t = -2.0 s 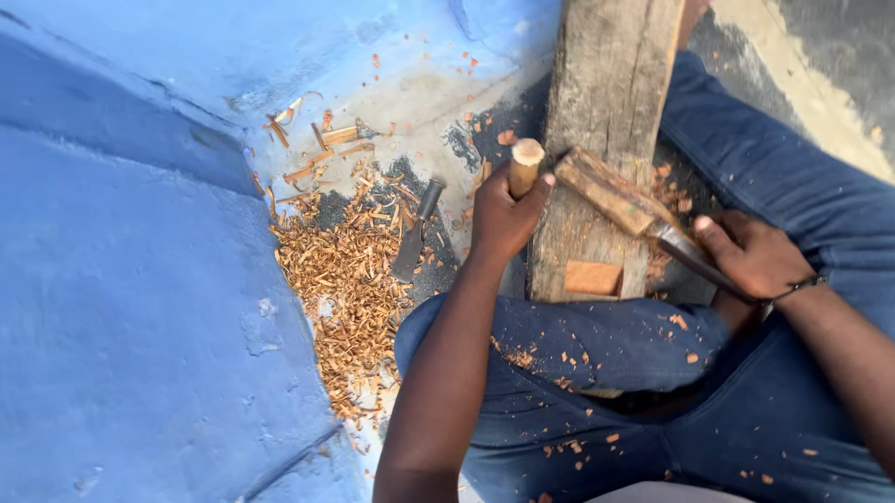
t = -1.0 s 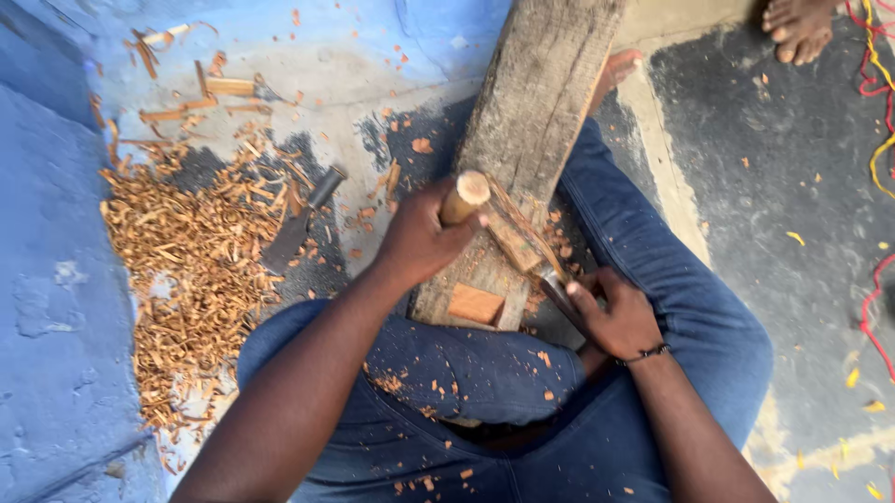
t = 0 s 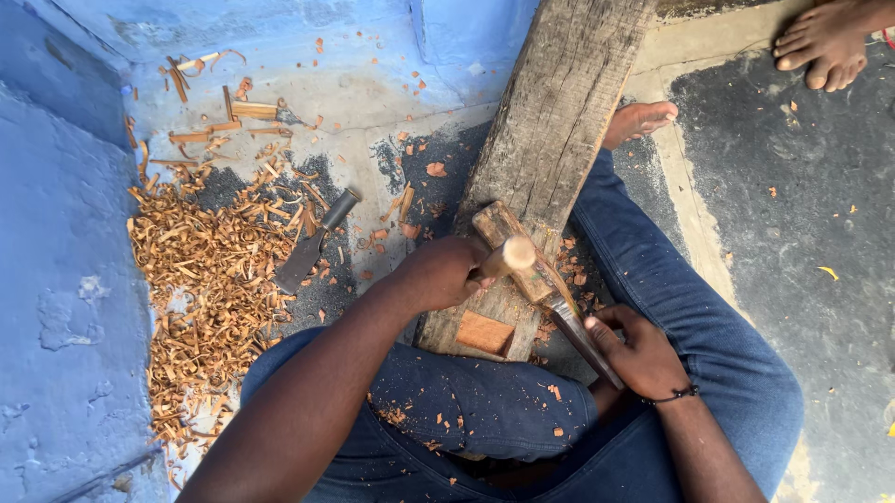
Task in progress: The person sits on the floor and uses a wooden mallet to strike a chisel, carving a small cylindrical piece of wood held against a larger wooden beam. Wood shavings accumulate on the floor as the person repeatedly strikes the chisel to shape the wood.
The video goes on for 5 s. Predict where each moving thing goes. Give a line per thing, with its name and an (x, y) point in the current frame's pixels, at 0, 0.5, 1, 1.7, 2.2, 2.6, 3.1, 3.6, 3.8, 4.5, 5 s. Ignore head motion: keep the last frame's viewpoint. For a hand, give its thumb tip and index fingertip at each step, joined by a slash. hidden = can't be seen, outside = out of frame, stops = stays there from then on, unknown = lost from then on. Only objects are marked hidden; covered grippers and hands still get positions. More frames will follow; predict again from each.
wooden-handled chisel: (501, 261) (512, 242) (525, 261) (538, 261) (538, 273) (548, 274) (549, 276) (537, 292) (520, 258) (533, 274) (529, 275)
wooden mallet: (536, 279) (542, 281) (544, 286) (665, 247) (619, 257) (696, 250) (730, 256) (660, 274) (759, 236) (770, 255) (676, 265)
left hand: (483, 286)/(487, 276) (471, 284)/(479, 282) (512, 322)/(521, 314) (510, 313)/(513, 306) (515, 318)/(508, 311) (512, 316)/(511, 309) (512, 316)/(511, 308) (512, 318)/(509, 312) (511, 308)/(505, 307) (501, 311)/(506, 306) (499, 308)/(497, 303)
right hand: (591, 326)/(599, 320) (604, 324)/(613, 317) (557, 342)/(591, 287) (607, 320)/(614, 311) (603, 325)/(621, 291) (625, 322)/(637, 310) (642, 325)/(657, 315) (689, 287)/(720, 264) (675, 274)/(702, 266) (674, 283)/(682, 278) (687, 266)/(705, 248)

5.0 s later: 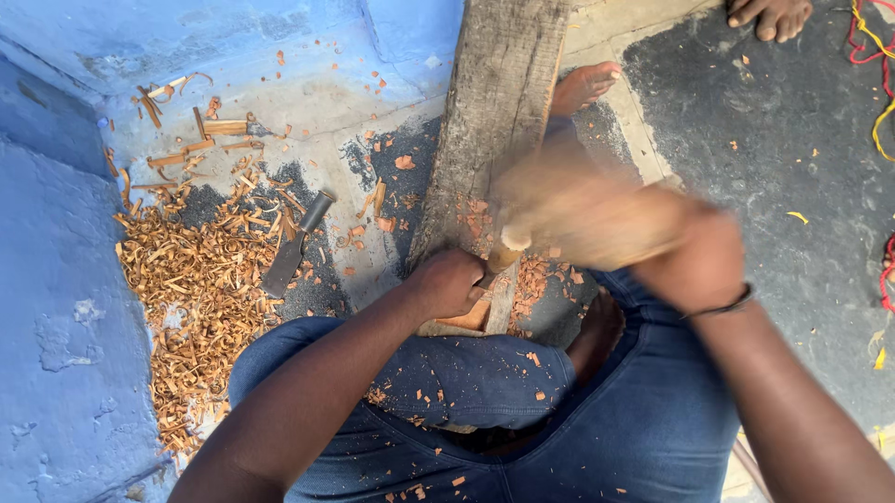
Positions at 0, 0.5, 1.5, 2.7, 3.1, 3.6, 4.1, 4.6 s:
wooden-handled chisel: (502, 257) (451, 240) (480, 242) (473, 243) (480, 240) (479, 239) (471, 249) (462, 223)
wooden mallet: (615, 224) (661, 217) (617, 195) (622, 202) (645, 200) (715, 187) (543, 215) (650, 196)
left hand: (477, 291)/(475, 287) (460, 290)/(463, 278) (463, 290)/(466, 280) (469, 276)/(469, 271) (458, 287)/(458, 279) (456, 284)/(462, 277) (455, 283)/(454, 279) (465, 272)/(457, 267)
right hand: (624, 222)/(639, 204) (613, 260)/(617, 256) (583, 252)/(586, 246) (574, 248)/(592, 237) (601, 241)/(607, 240) (635, 237)/(650, 227) (581, 227)/(597, 202) (619, 233)/(617, 229)

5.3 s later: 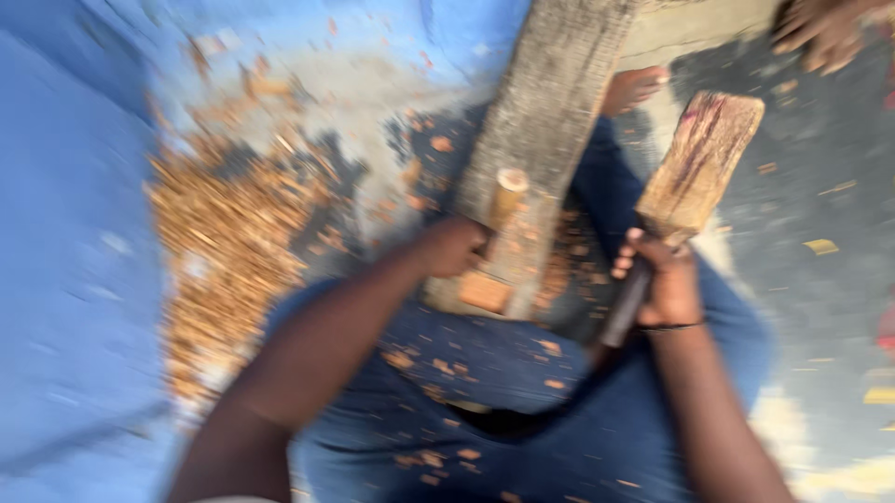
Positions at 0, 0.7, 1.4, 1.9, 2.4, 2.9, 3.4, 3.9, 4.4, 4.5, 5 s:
wooden-handled chisel: (502, 208) (515, 219) (491, 209) (505, 209) (513, 211) (507, 226) (502, 199) (509, 213) (507, 216) (506, 217) (503, 196)
wooden mallet: (681, 197) (780, 212) (657, 196) (690, 187) (857, 162) (683, 183) (677, 186) (728, 191) (850, 135) (589, 184) (682, 194)
right hand: (633, 237)/(636, 236) (670, 249)/(686, 227) (612, 240)/(636, 233) (643, 229)/(650, 224) (813, 220)/(841, 190) (628, 230)/(644, 227) (627, 236)/(640, 233) (646, 239)/(669, 228) (691, 184)/(701, 186) (630, 212)/(649, 187) (631, 234)/(641, 235)

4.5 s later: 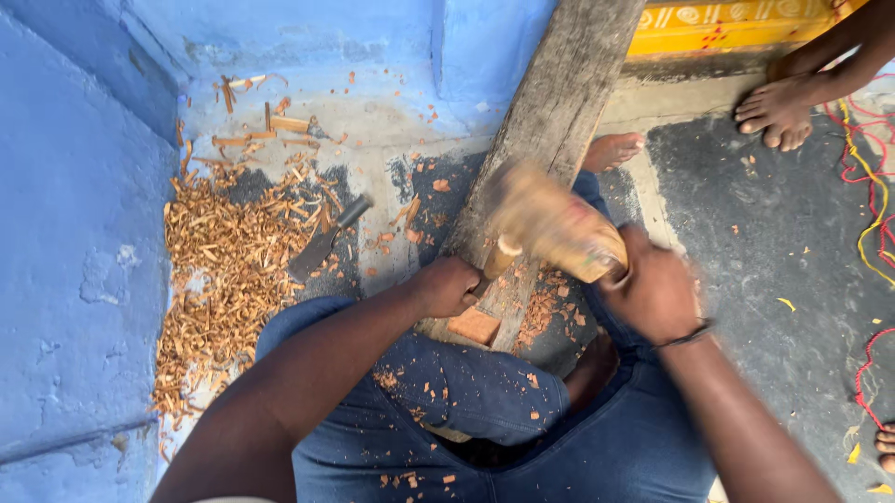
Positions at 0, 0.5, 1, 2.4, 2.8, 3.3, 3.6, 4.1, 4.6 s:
wooden-handled chisel: (495, 263) (493, 243) (502, 252) (510, 274) (504, 257) (516, 261) (509, 278) (504, 250) (516, 262)
wooden mallet: (569, 235) (649, 248) (613, 242) (657, 249) (659, 246) (809, 267) (593, 238) (666, 238) (845, 262)
left hand: (471, 299)/(470, 293) (477, 291)/(476, 288) (481, 298)/(476, 292) (489, 306)/(490, 299) (491, 301)/(485, 297) (494, 297)/(489, 294) (490, 302)/(486, 299) stops
right hand: (605, 260)/(620, 239) (606, 282)/(615, 283) (582, 292)/(593, 287) (611, 289)/(622, 287) (614, 288)/(623, 286) (794, 252)/(792, 266) (623, 282)/(646, 259) (625, 286)/(659, 267) (883, 264)/(840, 266)

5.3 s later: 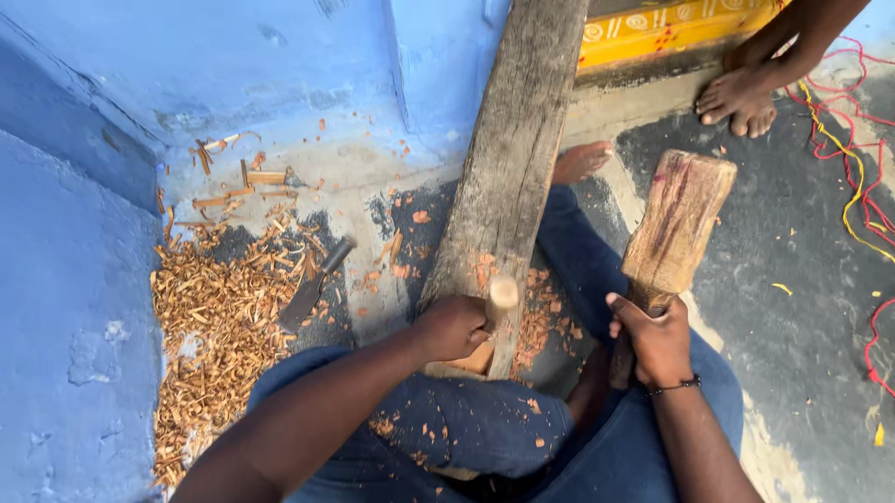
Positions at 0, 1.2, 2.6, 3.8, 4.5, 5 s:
wooden-handled chisel: (498, 305) (503, 334) (508, 302) (470, 266) (470, 284) (461, 257)
wooden mallet: (664, 251) (623, 236) (608, 266) (714, 226) (541, 266) (754, 276)
left hand: (483, 332)/(486, 325) (488, 335)/(498, 327) (489, 338)/(485, 330) (454, 321)/(452, 310) (449, 326)/(451, 317) (456, 316)/(457, 302)
right hand: (612, 296)/(623, 290) (595, 280)/(619, 259) (641, 268)/(648, 258) (644, 283)/(673, 276) (586, 282)/(592, 267) (631, 300)/(643, 298)

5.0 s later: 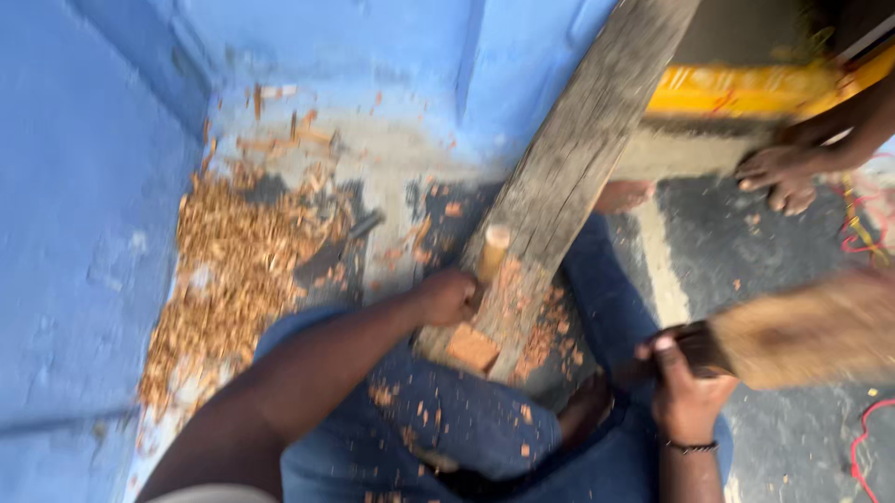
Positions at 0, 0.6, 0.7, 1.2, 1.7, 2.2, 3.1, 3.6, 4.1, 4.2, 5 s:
wooden-handled chisel: (489, 261) (491, 282) (490, 284) (497, 290) (501, 285) (506, 289) (517, 294) (501, 303) (519, 285) (518, 286) (513, 295)
wooden mallet: (783, 340) (816, 322) (830, 299) (632, 261) (800, 412) (574, 284) outside (589, 254) (818, 364) (781, 342) (551, 294)
left hand: (472, 317)/(475, 303) (465, 323)/(472, 306) (464, 323)/(468, 307) (475, 322)/(475, 319) (471, 330)/(473, 321) (474, 326)/(471, 316) (483, 329)/(486, 320) (479, 313)/(487, 310) (486, 323)/(484, 315) (484, 324)/(485, 314) (482, 335)/(482, 328)
right hand: (657, 337)/(668, 338) (882, 350)/(805, 312) (842, 300)/(781, 291) (609, 306)/(631, 300) (752, 346)/(759, 325) (619, 317)/(629, 296) outside/(885, 428) (597, 305)/(618, 294) (717, 339)/(717, 340) (752, 340)/(745, 339) (563, 352)/(570, 342)

